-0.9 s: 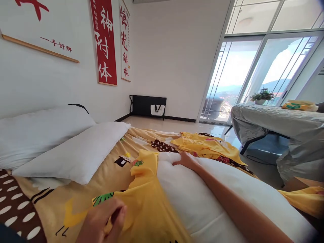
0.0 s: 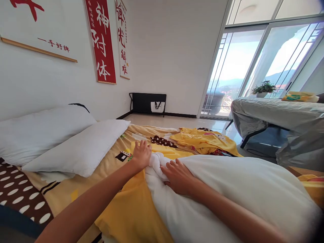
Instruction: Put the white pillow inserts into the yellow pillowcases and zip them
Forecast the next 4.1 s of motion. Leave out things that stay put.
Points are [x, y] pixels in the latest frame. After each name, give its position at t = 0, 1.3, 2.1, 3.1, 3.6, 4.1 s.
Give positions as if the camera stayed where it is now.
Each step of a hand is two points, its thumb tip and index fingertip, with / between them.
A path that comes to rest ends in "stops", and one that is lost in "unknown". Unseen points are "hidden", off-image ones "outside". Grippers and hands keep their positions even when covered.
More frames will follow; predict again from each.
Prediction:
white pillow insert: [228, 192] [223, 202] [231, 192] [228, 192] [228, 185] [228, 185]
yellow pillowcase with carrot print: [132, 202] [137, 198] [142, 194] [155, 185] [176, 186] [174, 188]
left hand: [146, 152]/[149, 150] [166, 154]/[166, 153] [172, 156]/[172, 154] [136, 176]/[135, 173] [153, 178]/[151, 166] [149, 179]/[150, 176]
right hand: [165, 181]/[162, 170] [185, 167]/[181, 153] [187, 188]/[186, 169] [184, 199]/[192, 210] [155, 164]/[147, 161] [154, 162]/[154, 163]

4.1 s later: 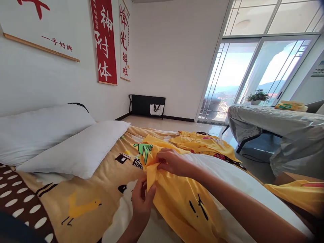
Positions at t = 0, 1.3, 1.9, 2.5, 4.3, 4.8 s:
yellow pillowcase with carrot print: [177, 191] [172, 174] [178, 191] [182, 193] [161, 196] [159, 193]
left hand: [154, 182]/[155, 179] [161, 171]/[156, 166] [159, 174]/[159, 175] [155, 190]/[152, 197] [121, 166]/[123, 166] [133, 182]/[128, 179]
right hand: [159, 165]/[159, 166] [169, 189]/[167, 199] [166, 167]/[165, 165] [170, 150]/[167, 154] [142, 169]/[138, 166] [137, 168]/[138, 169]

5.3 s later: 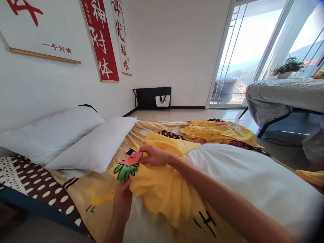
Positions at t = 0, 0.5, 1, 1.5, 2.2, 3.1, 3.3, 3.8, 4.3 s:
white pillow insert: [246, 184] [238, 190] [232, 189] [251, 167] [251, 170] [266, 184] [270, 182] [289, 199] [263, 189]
yellow pillowcase with carrot print: [167, 186] [153, 191] [153, 190] [159, 166] [164, 153] [169, 159] [170, 160] [174, 159] [176, 162]
left hand: [132, 176]/[134, 171] [122, 187]/[126, 181] unknown
right hand: [138, 163]/[139, 161] [168, 151]/[166, 143] [176, 146]/[179, 147] [188, 120]/[199, 122] [194, 125]/[198, 135] [167, 115]/[177, 125] [175, 116]/[182, 127] [174, 140]/[172, 143] [169, 157]/[176, 161]

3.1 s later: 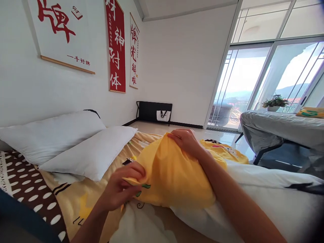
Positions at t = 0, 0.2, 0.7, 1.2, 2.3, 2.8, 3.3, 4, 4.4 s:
white pillow insert: [248, 199] [252, 199] [261, 209] [246, 204] [235, 183] [236, 181] [238, 185] stops
yellow pillowcase with carrot print: [170, 172] [170, 173] [174, 173] [175, 176] [167, 170] [166, 169] [166, 171] [168, 173] [166, 167]
left hand: [136, 186]/[132, 186] [141, 178]/[142, 175] [154, 152]/[154, 152] [143, 150]/[143, 153] [149, 156]/[149, 155] [147, 146]/[147, 147] [143, 147]/[145, 149] [145, 157]/[139, 149] [138, 151]/[138, 154]
right hand: [171, 132]/[178, 142] [177, 134]/[183, 144] [176, 155]/[174, 158] [170, 171]/[176, 176] [180, 153]/[178, 155] [184, 145]/[184, 149] [159, 142]/[171, 147] [156, 145]/[157, 146] [159, 134]/[162, 136]

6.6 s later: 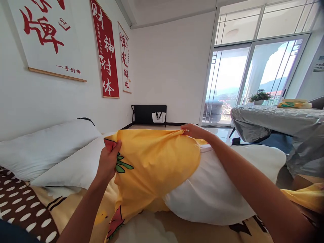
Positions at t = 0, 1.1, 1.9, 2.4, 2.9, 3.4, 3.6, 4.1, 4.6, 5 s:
white pillow insert: [215, 186] [225, 189] [224, 189] [221, 198] [216, 196] [204, 191] [204, 190] [213, 190] [205, 168] [205, 182]
yellow pillowcase with carrot print: [152, 165] [155, 160] [153, 163] [149, 173] [135, 176] [141, 171] [139, 173] [138, 179] [142, 176] [147, 180]
left hand: [123, 143]/[121, 148] [113, 146]/[111, 146] [111, 144]/[108, 145] [110, 146]/[110, 150] [122, 133]/[121, 135] [159, 169]/[162, 162] [171, 201]/[175, 187] [169, 198]/[169, 196] [191, 197]/[188, 196] [180, 192]/[180, 194]
right hand: [180, 135]/[186, 136] [204, 121]/[203, 122] [209, 129]/[221, 132] [232, 182]/[231, 169] [205, 148]/[210, 144] [191, 156]/[194, 156] [190, 156]/[188, 153] [190, 205]/[178, 199] [176, 173]/[165, 175] [173, 203]/[169, 200]

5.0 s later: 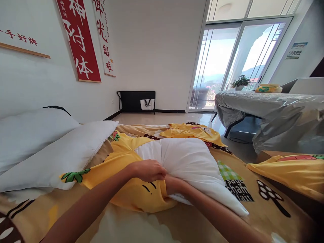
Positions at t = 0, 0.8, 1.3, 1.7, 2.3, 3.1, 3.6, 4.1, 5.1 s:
white pillow insert: [187, 165] [183, 178] [187, 182] [189, 186] [192, 186] [192, 191] [200, 193] [192, 196] [181, 187]
yellow pillowcase with carrot print: [127, 172] [117, 176] [116, 172] [119, 171] [121, 172] [123, 168] [118, 179] [117, 169] [107, 172]
left hand: [161, 179]/[161, 182] [157, 195]/[147, 190] [148, 139]/[150, 138] [167, 147]/[168, 145] [165, 156]/[166, 157] [108, 132]/[107, 135] [35, 152]/[61, 154] [56, 142]/[60, 144] [82, 131]/[84, 133]
right hand: [156, 188]/[152, 186] [169, 144]/[170, 136] [165, 163]/[167, 161] [163, 164]/[160, 163] [167, 153]/[166, 146] [180, 163]/[182, 160] [142, 133]/[141, 131] [158, 125]/[169, 130] [172, 130]/[172, 134]

